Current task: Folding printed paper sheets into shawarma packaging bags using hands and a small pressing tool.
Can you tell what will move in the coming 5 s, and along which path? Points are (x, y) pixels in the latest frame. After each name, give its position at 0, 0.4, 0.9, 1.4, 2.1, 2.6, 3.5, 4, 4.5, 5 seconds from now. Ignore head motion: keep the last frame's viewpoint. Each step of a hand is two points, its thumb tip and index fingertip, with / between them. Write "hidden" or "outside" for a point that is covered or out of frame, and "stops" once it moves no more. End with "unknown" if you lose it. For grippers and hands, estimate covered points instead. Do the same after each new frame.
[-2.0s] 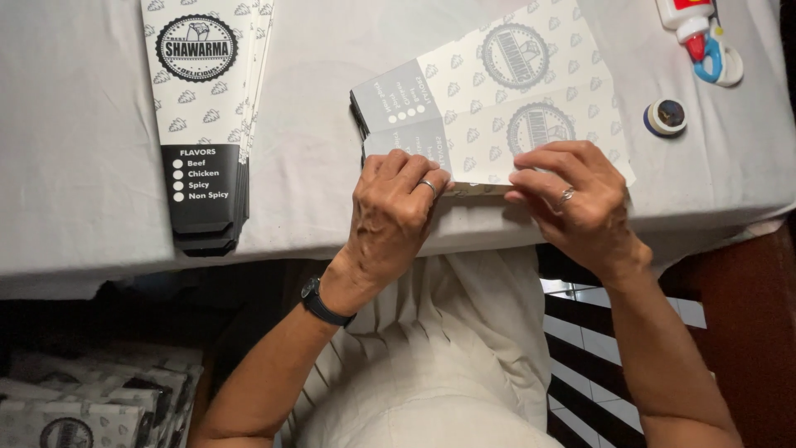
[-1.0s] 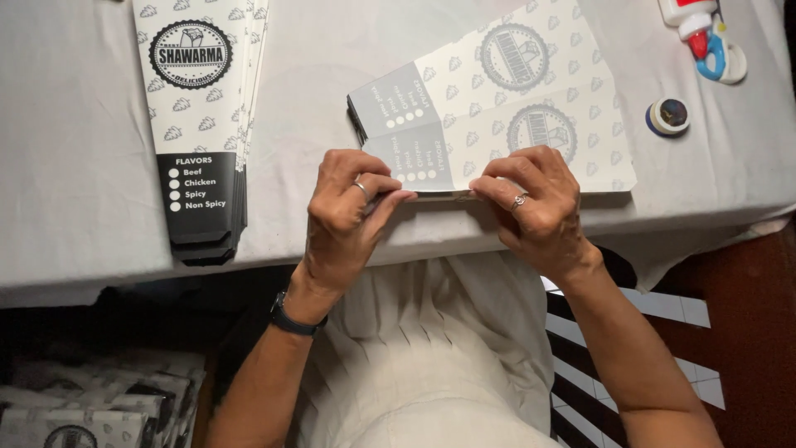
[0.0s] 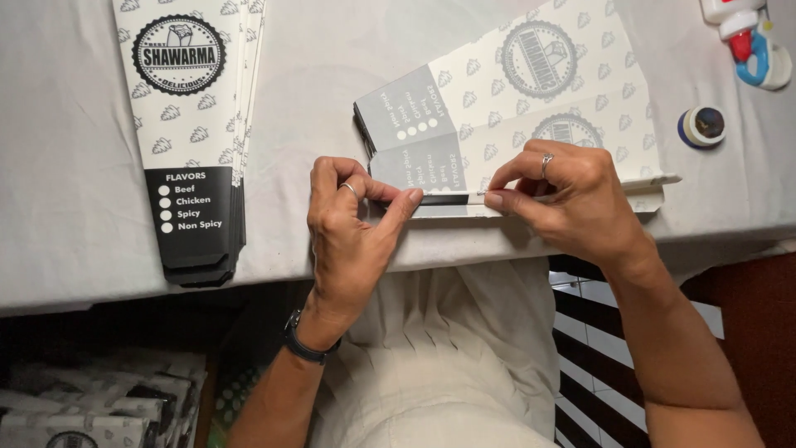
printed shawarma paper sheet: (512, 118) (511, 116) (522, 116) (518, 116) (519, 114) (514, 116) (521, 117) (531, 116) (522, 113) (524, 111)
small round jar (pressing tool): (703, 126) (703, 126) (703, 126) (703, 126) (703, 126) (703, 126) (703, 126) (710, 121) (640, 201) (640, 194)
left hand: (417, 189)/(390, 205) (427, 199)/(447, 204) (468, 235)/(467, 198) (509, 274)/(508, 198) (504, 276)/(519, 198) (487, 277)/(526, 194) (422, 219)/(525, 192) (420, 214)/(529, 191) (424, 222)/(523, 190) (425, 222)/(524, 190)
right hand: (486, 193)/(488, 190) (489, 195)/(488, 190) (547, 196)/(561, 192) (543, 197)/(551, 189) (568, 195)/(579, 190) (569, 196)/(587, 189) (623, 181)/(650, 176) (681, 133)/(718, 124) (621, 216)/(639, 197) (613, 215)/(629, 199)

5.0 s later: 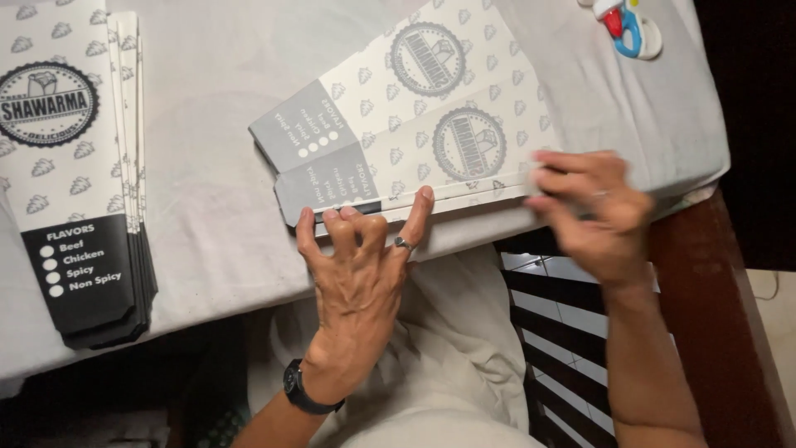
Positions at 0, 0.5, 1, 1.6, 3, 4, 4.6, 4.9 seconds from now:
printed shawarma paper sheet: (413, 116) (415, 115) (411, 118) (406, 116) (406, 121) (406, 123) (407, 130) (405, 132)
small round jar (pressing tool): (540, 178) (552, 174) (508, 188) (437, 206) hidden (233, 221) stops
left hand: (343, 238)/(425, 192) (340, 234)/(425, 189) (412, 251)/(379, 208) (419, 238)/(373, 195) (291, 216)/(270, 191) (270, 216)/(255, 194) (318, 220)/(314, 239) (317, 206)/(322, 216)
right hand: (521, 201)/(529, 184) (529, 184)/(537, 173) (484, 207)/(489, 190) (424, 227)/(428, 175) (429, 208)/(427, 201) (430, 213)/(427, 201) (428, 203)/(435, 204) (425, 203)/(434, 202)

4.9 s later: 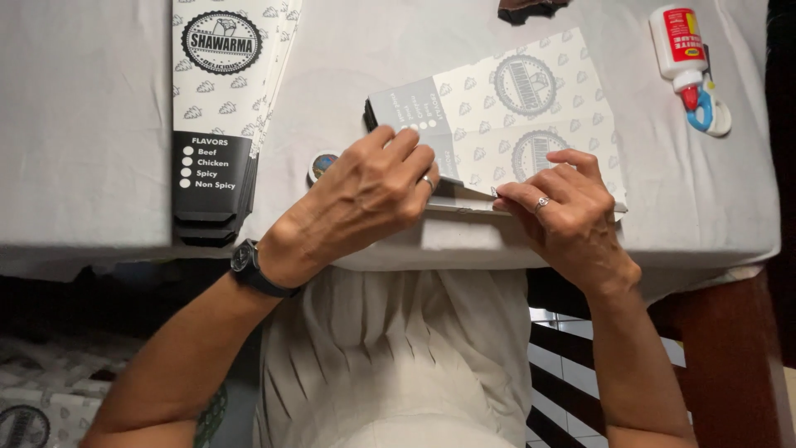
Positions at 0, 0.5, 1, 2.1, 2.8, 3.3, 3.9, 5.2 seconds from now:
printed shawarma paper sheet: (501, 124) (501, 124) (499, 119) (494, 128) (500, 136) (510, 145) (515, 151) (506, 147)
left hand: (408, 168)/(410, 177) (455, 215)/(449, 199) (467, 215)/(461, 168) (479, 212)/(449, 170) (428, 162)/(430, 159) (420, 159)/(428, 166) (421, 147)/(428, 171) (460, 175)/(480, 162)
right hand: (498, 191)/(506, 194) (519, 176)/(520, 182) (523, 167)/(497, 177) (510, 91)/(510, 85) (479, 166)/(483, 176) (547, 188)/(547, 186) (586, 200)/(589, 193) (618, 201)/(591, 193)

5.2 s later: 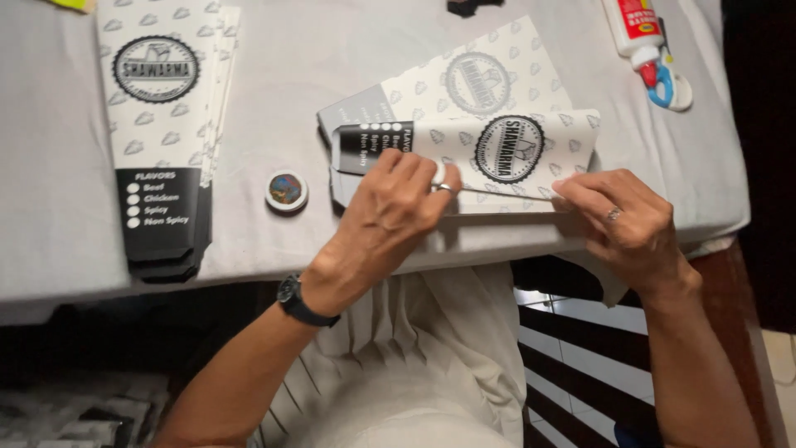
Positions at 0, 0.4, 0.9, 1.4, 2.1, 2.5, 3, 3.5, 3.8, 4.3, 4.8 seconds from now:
printed shawarma paper sheet: (468, 152) (474, 154) (488, 151) (472, 158) (459, 151) (484, 157) (459, 152) (455, 154) (460, 153) (457, 149) (481, 145)
small round jar (pressing tool): (286, 192) (286, 192) (283, 194) (421, 134) (534, 114) (358, 136) (551, 111) (448, 113) (554, 129) (560, 170) (335, 148)
left hand: (426, 184)/(443, 170) (493, 234)/(467, 173) (458, 254)/(461, 243) (436, 237)/(467, 201) (418, 220)/(466, 169) (436, 241)/(481, 200) (419, 222)/(471, 174) (432, 228)/(465, 181) (418, 228)/(471, 176) (413, 220)/(483, 177) (440, 238)/(477, 197)
right hand: (585, 195)/(557, 190) (594, 214)/(549, 198) (303, 221)/(281, 200) (419, 157)/(410, 137) (527, 138)/(524, 116) (378, 140)/(353, 139) (541, 135)/(540, 115) (446, 140)/(434, 123) (545, 157)/(546, 137) (553, 194)/(552, 169) (341, 161)/(339, 151)

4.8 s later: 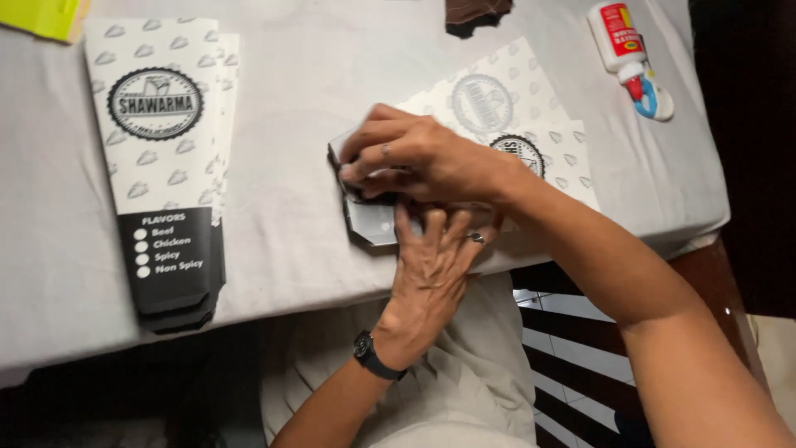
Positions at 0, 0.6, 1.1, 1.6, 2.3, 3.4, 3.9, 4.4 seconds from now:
printed shawarma paper sheet: (491, 162) (473, 169) (493, 164) (474, 169) (189, 118) (175, 183) stops
small round jar (pressing tool): (361, 178) (589, 147) (361, 176) (639, 144) (629, 142) (642, 152) stops
printed shawarma paper sheet: (466, 107) (466, 107) (466, 107) (466, 107) (466, 107) (471, 150) stops
left hand: (456, 255)/(494, 213) (472, 276)/(506, 203) (493, 279)/(494, 225) (437, 211)/(456, 208) (118, 190)/(139, 161) (411, 248)/(394, 217) (431, 227)/(423, 224) (435, 232)/(424, 220)
right hand: (363, 188)/(361, 179) (576, 157)/(579, 137) (355, 198)/(342, 182) (619, 142)/(629, 121) (612, 147)/(623, 128) (518, 227)/(524, 214) stops

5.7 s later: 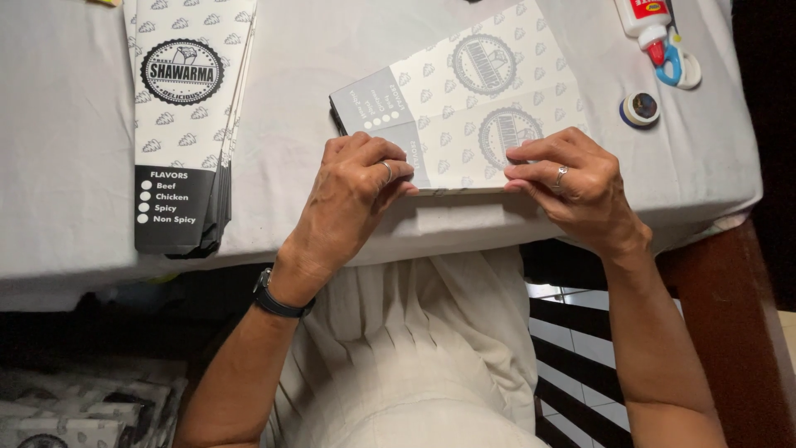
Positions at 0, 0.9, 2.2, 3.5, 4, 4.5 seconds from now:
left hand: (413, 185)/(409, 177) (418, 184)/(410, 176) (423, 183)/(410, 176) (417, 167)/(408, 173) (412, 172)/(405, 174) (413, 175)/(407, 176)
right hand: (504, 179)/(506, 173) (505, 177)/(508, 173) (508, 169)/(512, 171) (498, 176)/(507, 168) (499, 170)/(508, 173) (444, 175)/(443, 181)

